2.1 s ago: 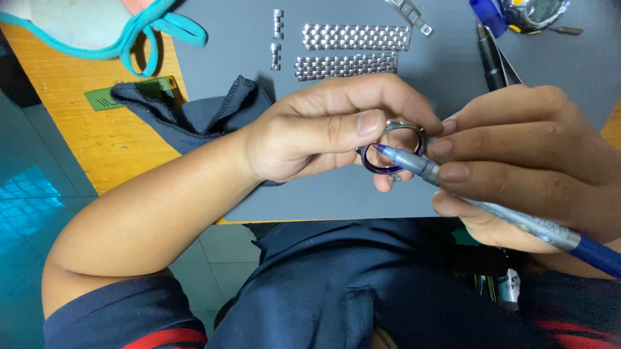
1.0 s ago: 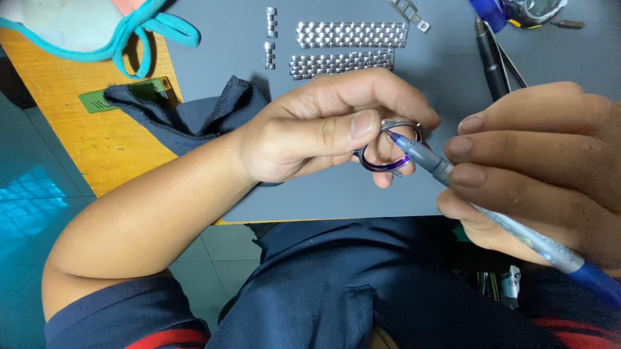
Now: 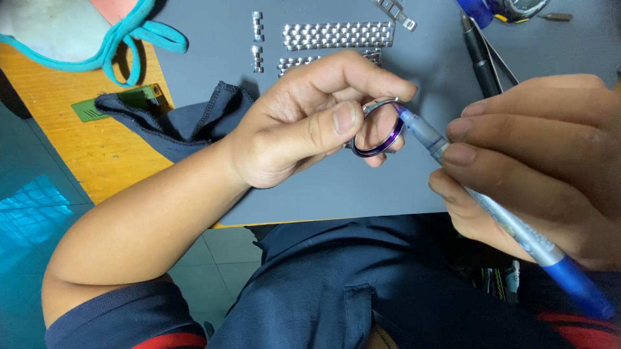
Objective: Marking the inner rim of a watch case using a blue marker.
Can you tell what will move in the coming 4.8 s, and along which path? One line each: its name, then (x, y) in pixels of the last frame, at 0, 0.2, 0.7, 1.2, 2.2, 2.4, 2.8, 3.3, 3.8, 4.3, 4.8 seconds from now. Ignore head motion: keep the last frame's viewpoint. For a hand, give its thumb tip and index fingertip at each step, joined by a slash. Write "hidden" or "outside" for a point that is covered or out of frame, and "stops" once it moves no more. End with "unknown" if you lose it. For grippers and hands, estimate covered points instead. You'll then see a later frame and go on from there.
blue and silver marker: (503, 212) (500, 208) (508, 210) (508, 209) (506, 212) (508, 216) (505, 219) (500, 226) (492, 229) (487, 230) (514, 209)
right hand: (438, 177)/(453, 169) (435, 172)/(453, 162) (440, 171)/(457, 160) (434, 169)/(453, 160) (424, 179)/(447, 169) (425, 183)/(446, 169) (423, 188)/(441, 177) (424, 195)/(431, 182) (413, 198)/(427, 186) (412, 205)/(419, 192) (444, 202)/(467, 182)

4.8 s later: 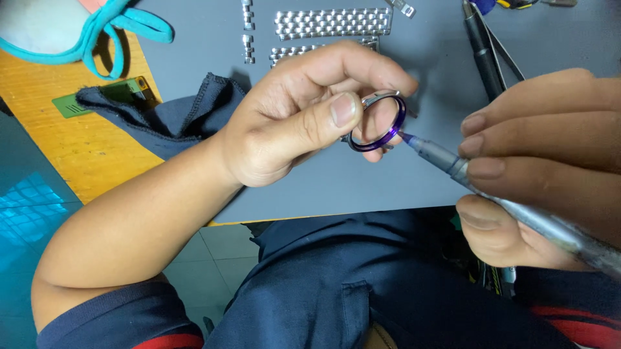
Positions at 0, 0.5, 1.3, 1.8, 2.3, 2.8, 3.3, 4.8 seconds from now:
metal watch case: (376, 122) (377, 128) (363, 148) (362, 151) (362, 153) stops
blue and silver marker: (524, 211) (516, 212) (472, 214) (472, 213) (475, 218) (474, 218) (473, 213) (470, 218)
left hand: (353, 109)/(405, 86) (351, 99)/(408, 95) (352, 111)/(397, 125) (352, 112)/(398, 129) (351, 116)/(396, 136) (349, 119)/(394, 138) (350, 114)/(395, 131) (348, 116)/(390, 139)
right hand: (450, 202)/(475, 183) (437, 210)/(467, 186) (402, 212)/(424, 196) (401, 207)/(420, 197) (410, 211)/(422, 206) (412, 209)/(420, 207) (403, 199)/(420, 199) (400, 194)/(419, 207)

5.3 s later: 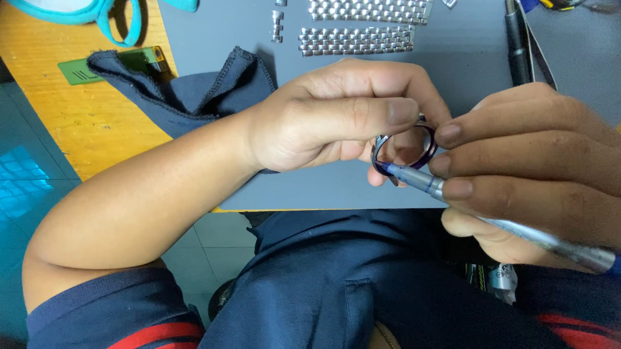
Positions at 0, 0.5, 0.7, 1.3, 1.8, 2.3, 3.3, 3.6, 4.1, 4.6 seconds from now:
right hand: (431, 200)/(456, 204) (428, 186)/(462, 206) (439, 186)/(461, 205) (429, 186)/(460, 204) (424, 188)/(455, 206) (434, 191)/(462, 208) (436, 213)/(459, 208) (434, 216)/(454, 209) (431, 199)/(461, 211) (425, 202)/(461, 214)

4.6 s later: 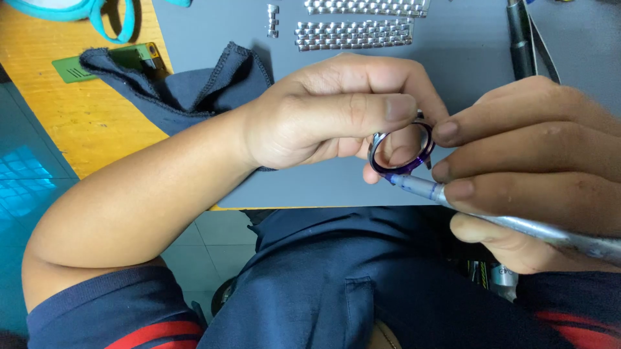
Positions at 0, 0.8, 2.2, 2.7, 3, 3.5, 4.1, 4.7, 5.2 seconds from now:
metal watch case: (401, 147) (401, 147) (400, 147) (401, 147) (402, 147) (403, 148) (403, 149) (405, 149) (420, 140)
blue and silver marker: (510, 220) (509, 217) (507, 212) (507, 209) (509, 210) (511, 210) (514, 210) (519, 208) (526, 215)
left hand: (400, 105)/(437, 134) (399, 105)/(438, 135) (401, 108)/(439, 133) (401, 109)/(434, 133) (400, 112)/(433, 132) (402, 112)/(435, 136) (404, 114)/(433, 134) (404, 112)/(432, 135) (412, 106)/(458, 119)
right hand: (426, 198)/(463, 211) (422, 198)/(463, 206) (424, 208)/(467, 196) (432, 212)/(464, 191) (427, 202)/(460, 191) (432, 208)/(461, 193) (433, 212)/(463, 194) (442, 209)/(468, 186) (451, 208)/(491, 189)

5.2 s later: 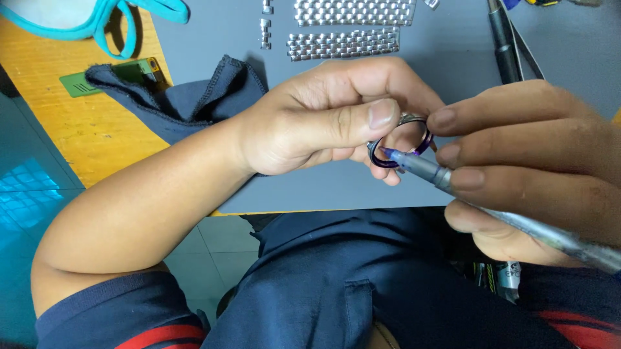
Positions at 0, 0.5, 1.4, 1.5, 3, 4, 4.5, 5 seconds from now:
metal watch case: (400, 142) (402, 139) (402, 138) (401, 138) (406, 137) (424, 132) stops
blue and silver marker: (507, 212) (510, 207) (505, 215) (503, 221) (517, 206) (540, 227) (539, 234) (542, 233)
left hand: (389, 110)/(436, 121) (385, 109)/(431, 114) (385, 107)/(435, 113) (386, 108)/(434, 115) (383, 113)/(437, 106) (386, 118)/(443, 96) (386, 122)/(443, 103) (384, 122)/(441, 103)
right hand: (438, 208)/(472, 188) (434, 197)/(461, 181) (434, 210)/(457, 191) (435, 216)/(453, 197) (453, 211)/(485, 186) (444, 194)/(474, 182) (436, 201)/(456, 187) (437, 203)/(458, 187)

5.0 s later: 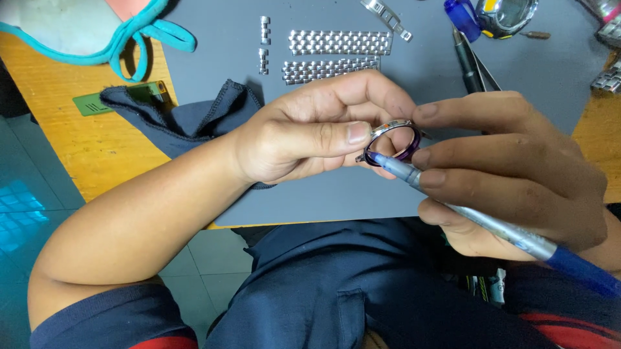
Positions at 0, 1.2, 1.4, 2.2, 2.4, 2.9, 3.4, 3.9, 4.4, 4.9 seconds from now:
metal watch case: (392, 142) (394, 140) (395, 134) (395, 133) (395, 135) (395, 132) (397, 134) (395, 134) (400, 129) (401, 127)
blue and silver marker: (495, 223) (503, 200) (502, 207) (493, 212) (491, 217) (494, 198) (495, 205) (489, 215) (499, 200) (497, 205)
left hand: (360, 134)/(406, 118) (359, 122)/(410, 101) (361, 128)/(411, 89) (361, 125)/(408, 94) (360, 125)/(409, 98) (359, 127)/(409, 96) (363, 127)/(411, 96) (363, 129)/(412, 96) stops
right hand: (411, 204)/(425, 187) (438, 192)/(449, 175) (440, 205)/(451, 182) (419, 195)/(436, 178) (417, 205)/(430, 184) (424, 191)/(444, 170) (424, 190)/(448, 171) (417, 200)/(438, 185) (432, 193)/(459, 174) (445, 195)/(457, 166)

